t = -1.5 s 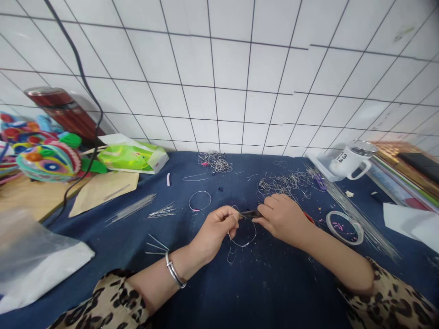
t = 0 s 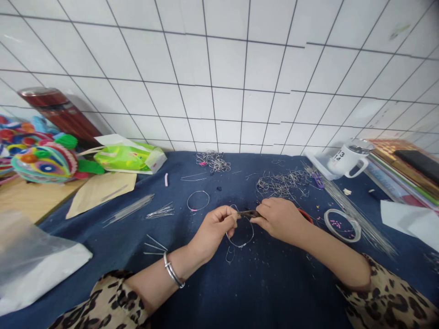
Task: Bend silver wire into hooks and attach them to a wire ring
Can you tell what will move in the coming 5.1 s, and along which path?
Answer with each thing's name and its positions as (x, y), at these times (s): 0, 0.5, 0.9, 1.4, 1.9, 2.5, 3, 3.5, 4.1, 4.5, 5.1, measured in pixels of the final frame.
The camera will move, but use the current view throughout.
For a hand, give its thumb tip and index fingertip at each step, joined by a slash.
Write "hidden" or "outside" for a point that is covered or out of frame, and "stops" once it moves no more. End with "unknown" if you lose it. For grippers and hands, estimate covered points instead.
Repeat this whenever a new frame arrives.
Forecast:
silver wire ring: (240, 230) (240, 229) (240, 228) (239, 228) (239, 228) (239, 228) (240, 224) (240, 226) (239, 227) (239, 226) (235, 216)
left hand: (238, 217)/(238, 222) (238, 216)/(237, 222) (238, 215)/(237, 221) (238, 216)/(237, 221) (237, 215)/(236, 221) (237, 215)/(236, 221) (236, 212)/(239, 215) (238, 214)/(238, 219) (237, 215)/(237, 219) (237, 215)/(237, 220) (229, 206)/(231, 207)
right hand: (254, 220)/(263, 217) (255, 219)/(263, 216) (255, 218)/(264, 216) (255, 219)/(263, 216) (254, 220)/(262, 218) (254, 221)/(262, 219) (254, 217)/(262, 214) (253, 219)/(262, 217) (253, 220)/(262, 218) (253, 220)/(262, 218) (243, 231)/(256, 220)

